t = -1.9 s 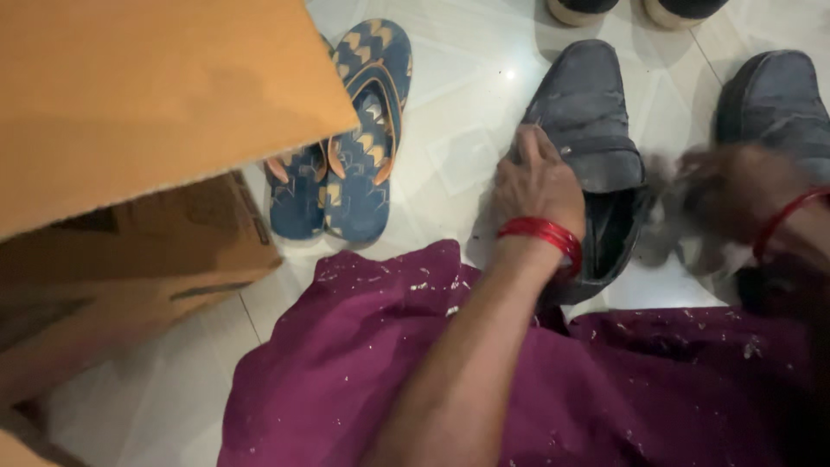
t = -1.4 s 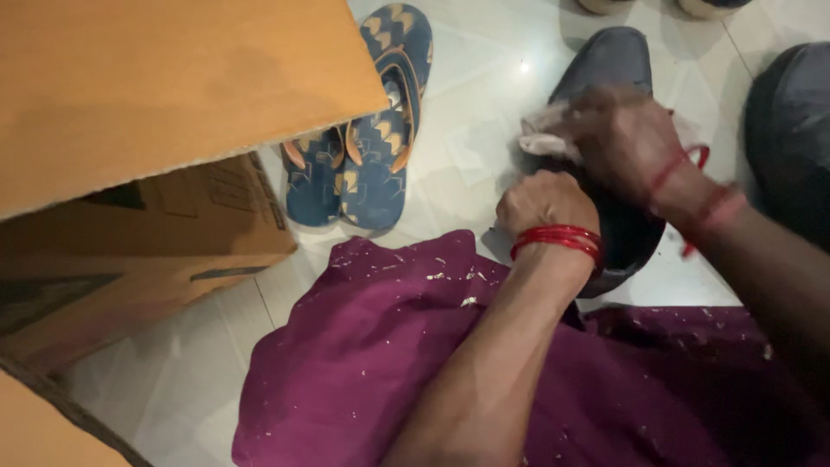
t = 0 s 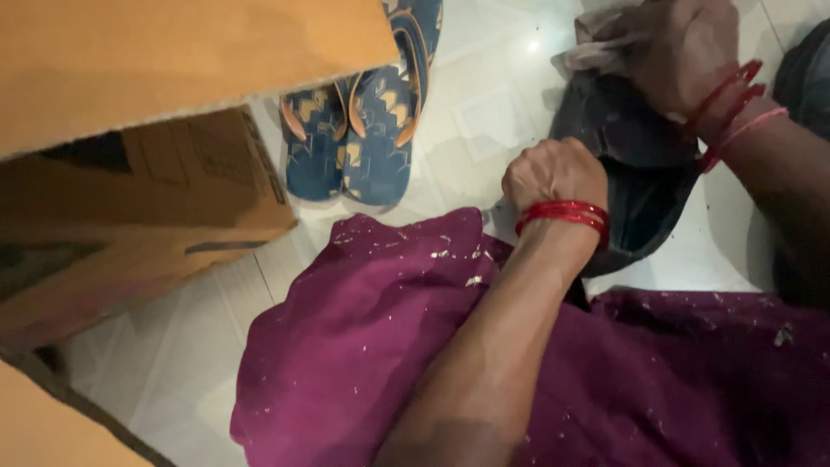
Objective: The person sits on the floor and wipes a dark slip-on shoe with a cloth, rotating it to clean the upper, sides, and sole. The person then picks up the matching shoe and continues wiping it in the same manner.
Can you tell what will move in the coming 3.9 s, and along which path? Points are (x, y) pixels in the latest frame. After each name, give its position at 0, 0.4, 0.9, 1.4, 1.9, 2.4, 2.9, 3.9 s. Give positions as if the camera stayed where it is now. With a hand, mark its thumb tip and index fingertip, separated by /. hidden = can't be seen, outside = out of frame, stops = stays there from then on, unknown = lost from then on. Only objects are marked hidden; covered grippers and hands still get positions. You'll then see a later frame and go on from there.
off-white wiping cloth: (599, 45) (584, 120) (778, 157) (653, 266) (611, 215) (609, 194) (610, 178) (598, 210)
left hand: (567, 155)/(564, 178) (564, 149)/(564, 163) (580, 132)/(587, 88) (589, 130)/(585, 126) (600, 137)/(600, 112) (594, 120)/(590, 118) (591, 123)/(593, 119) (577, 119)/(589, 106)
right hand: (610, 50)/(601, 31) (610, 130)/(594, 117) (800, 141)/(780, 129) (679, 260)/(658, 239) (633, 227)/(614, 216) (622, 216)/(604, 198) (615, 162)/(606, 158) (616, 218)/(599, 218)

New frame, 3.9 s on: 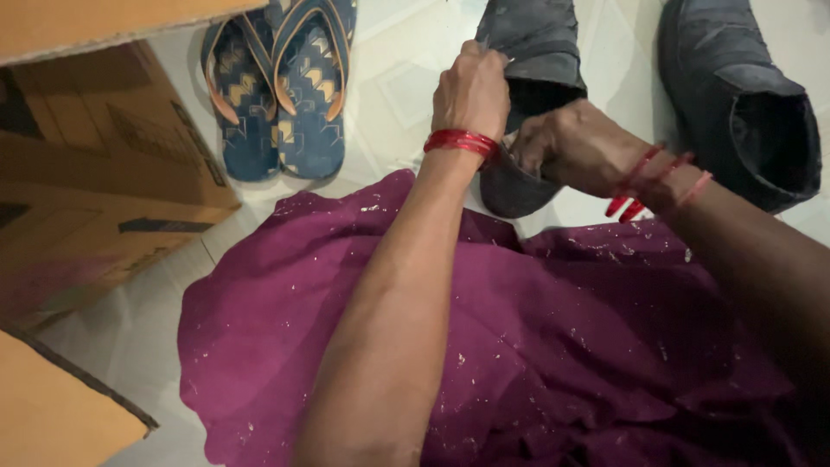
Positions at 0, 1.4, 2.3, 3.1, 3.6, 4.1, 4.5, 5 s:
dark gray slip-on shoe: (532, 88) (527, 82) (524, 81) (533, 77) (537, 80) (521, 77) (499, 70) (562, 88)
off-white wiping cloth: (521, 156) (521, 145) (528, 141) (602, 154) (617, 127) (607, 106) (582, 165) (621, 190)
left hand: (493, 73)/(503, 60) (492, 71)/(500, 55) (493, 70)/(494, 59) (580, 153)/(583, 145) (575, 149)/(588, 130) (573, 142)/(580, 135) (567, 123)/(569, 111) (538, 163)/(550, 163)
right hand: (538, 161)/(522, 162) (544, 156)/(520, 157) (555, 135)/(545, 133) (597, 188)/(615, 145) (617, 146)/(606, 132) (613, 125)/(603, 113) (554, 196)/(576, 181) (636, 189)/(652, 166)

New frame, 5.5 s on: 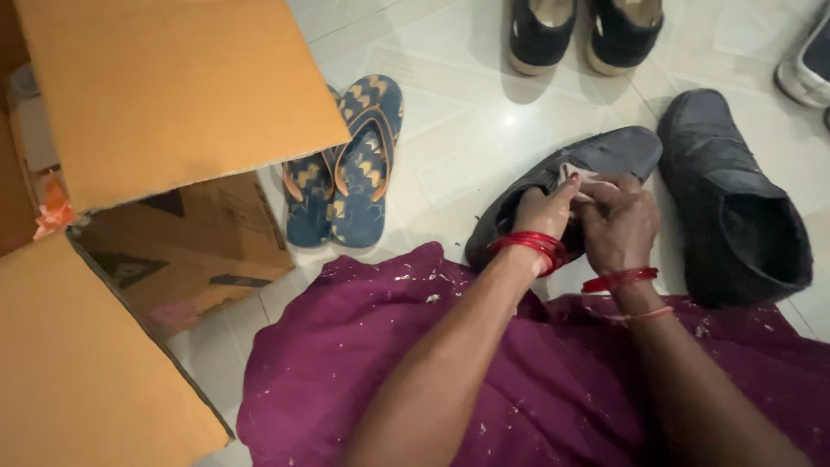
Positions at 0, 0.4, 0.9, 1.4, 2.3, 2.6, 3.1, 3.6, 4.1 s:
dark gray slip-on shoe: (560, 192) (559, 188) (550, 190) (543, 192) (551, 185) (551, 188) (552, 190) (549, 186) (548, 184)
off-white wiping cloth: (586, 185) (615, 142) (600, 129) (582, 132) (601, 158) (610, 124) (614, 133) (613, 150) (611, 168)
left hand: (578, 176)/(572, 205) (552, 178)/(550, 204) (539, 164)/(546, 196) (539, 164)/(544, 205) (535, 166)/(540, 200) (540, 170)/(540, 196) (544, 167)/(542, 194) (538, 167)/(540, 185) (536, 165)/(541, 196)
right hand: (594, 195)/(596, 185) (625, 155)/(605, 149) (605, 138)/(595, 128) (573, 138)/(560, 131) (620, 165)/(617, 150) (623, 126)/(620, 114) (630, 137)/(628, 120) (624, 157)/(634, 154) (629, 176)/(625, 162)

